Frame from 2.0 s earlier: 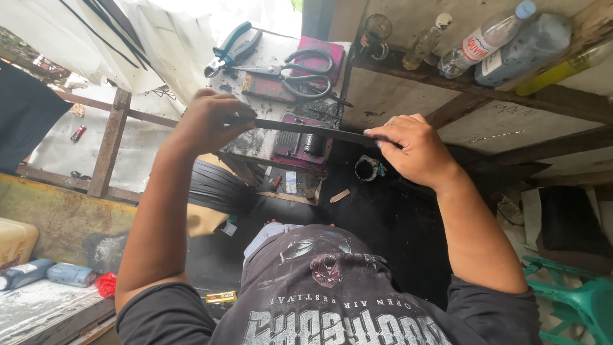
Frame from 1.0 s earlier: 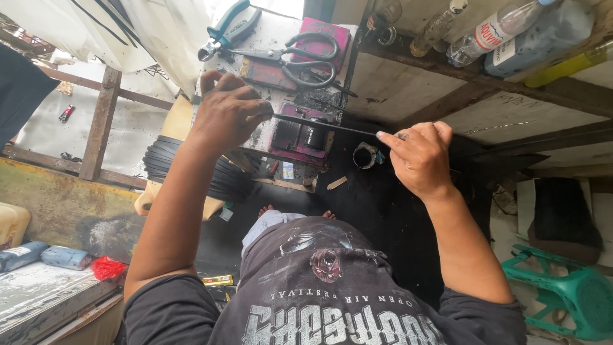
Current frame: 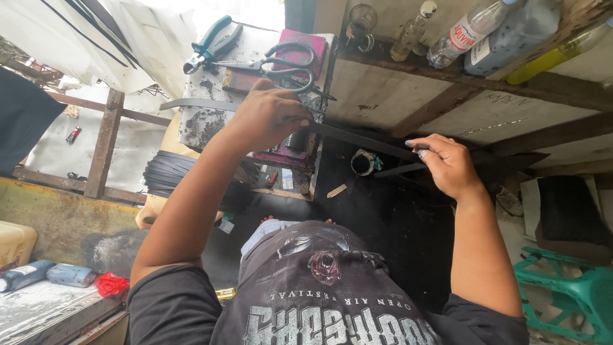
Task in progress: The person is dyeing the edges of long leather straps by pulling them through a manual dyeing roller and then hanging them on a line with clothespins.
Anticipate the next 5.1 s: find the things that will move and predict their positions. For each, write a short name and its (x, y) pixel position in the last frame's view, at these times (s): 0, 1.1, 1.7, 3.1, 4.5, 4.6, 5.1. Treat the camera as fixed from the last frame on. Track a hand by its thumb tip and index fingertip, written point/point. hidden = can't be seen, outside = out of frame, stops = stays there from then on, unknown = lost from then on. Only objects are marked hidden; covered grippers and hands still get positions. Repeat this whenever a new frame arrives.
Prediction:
long black leather strap: (364, 141) (293, 123) (308, 128) (359, 138) (270, 125) (274, 126) (307, 129)
left hand: (306, 123)/(307, 118) (214, 112)/(214, 107) (240, 118)/(239, 116) (312, 123)/(319, 117) (172, 110)/(175, 109) (182, 113)/(183, 112) (221, 116)/(222, 114)
right hand: (421, 151)/(409, 144) (347, 134)/(336, 128) (370, 138)/(357, 136) (400, 143)/(385, 138) (346, 135)/(333, 132) (354, 136)/(341, 134) (392, 142)/(378, 141)

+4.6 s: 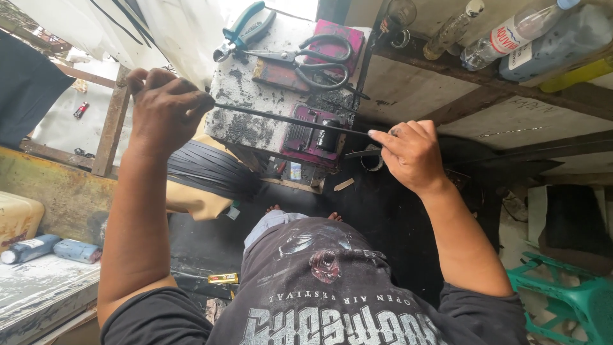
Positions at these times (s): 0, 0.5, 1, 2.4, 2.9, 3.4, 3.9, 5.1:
long black leather strap: (305, 124) (337, 129) (365, 136) (285, 119) (331, 131) (375, 145) (407, 152) (599, 201)
left hand: (210, 103)/(212, 104) (248, 109)/(251, 108) (276, 110)/(277, 112) (185, 90)/(183, 103) (238, 105)/(241, 110) (283, 124)/(284, 129) (313, 125)/(320, 133) (439, 148)/(441, 148)
right hand: (386, 140)/(372, 137) (425, 149)/(411, 147) (450, 161)/(438, 158) (370, 137)/(353, 135) (422, 156)/(407, 152) (465, 170)/(451, 165) (497, 179)/(481, 173) outside

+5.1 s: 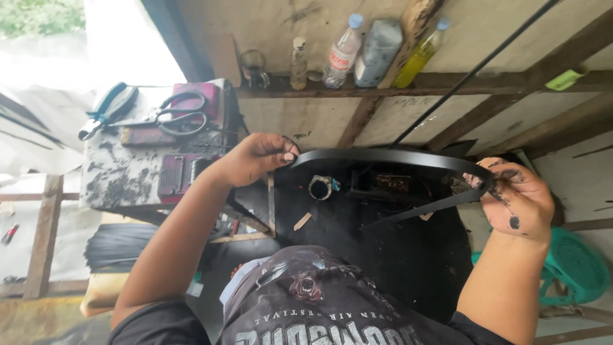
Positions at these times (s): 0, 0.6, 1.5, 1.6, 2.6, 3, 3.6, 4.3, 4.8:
long black leather strap: (421, 159) (438, 144) (354, 140) (348, 138) (238, 163) (210, 167) (232, 168) (305, 167) (384, 167)
left hand: (291, 158)/(297, 158) (310, 170)/(314, 172) (258, 127)/(260, 134) (259, 124)/(261, 130) (164, 160)/(159, 162) (134, 172)/(137, 175) (155, 177)/(163, 177) (236, 167)/(237, 169) (289, 176)/(292, 179)
right hand: (497, 185)/(493, 175) (508, 186)/(502, 168) (416, 162)/(399, 154) (409, 158)/(392, 154) (303, 170)/(292, 167) (276, 168)/(262, 168) (293, 165)/(278, 165) (365, 170)/(352, 166) (435, 179)/(428, 171)

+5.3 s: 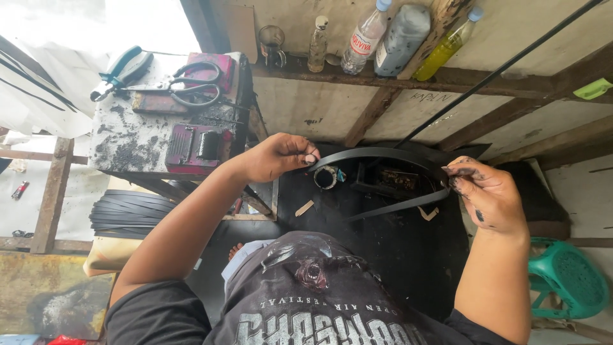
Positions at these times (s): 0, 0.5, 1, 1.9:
long black leather strap: (407, 157) (418, 183) (488, 180) outside
left hand: (311, 160)/(314, 165) (373, 158)/(374, 150) (529, 132)/(531, 119) unknown
right hand: (456, 183)/(451, 170) (436, 195)/(428, 195) (536, 158)/(527, 143) outside

